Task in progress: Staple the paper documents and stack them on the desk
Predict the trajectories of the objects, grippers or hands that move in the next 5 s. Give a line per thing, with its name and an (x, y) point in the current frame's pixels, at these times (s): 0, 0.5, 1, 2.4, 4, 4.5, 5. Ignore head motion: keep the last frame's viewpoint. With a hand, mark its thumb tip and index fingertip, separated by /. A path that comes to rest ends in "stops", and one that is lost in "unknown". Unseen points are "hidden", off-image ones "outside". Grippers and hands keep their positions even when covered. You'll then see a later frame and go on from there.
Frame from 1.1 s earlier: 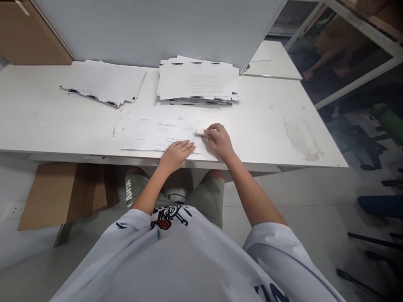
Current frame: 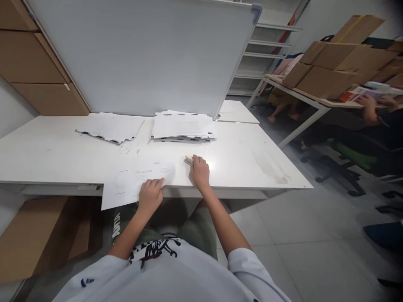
white printed paper document: (137, 180) (169, 105) (179, 124) (186, 123) stops
white paper document with black edge marks: (112, 127) (112, 127) (112, 127) (104, 170) hidden (89, 138) (104, 143)
left hand: (159, 187)/(164, 178) (184, 125)/(189, 116) (190, 134)/(191, 124) (139, 190)/(135, 177) unknown

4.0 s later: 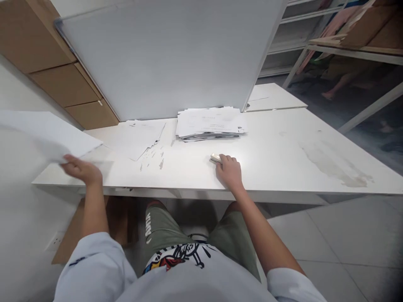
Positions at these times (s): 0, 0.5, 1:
white paper document with black edge marks: hidden (120, 145) (133, 149)

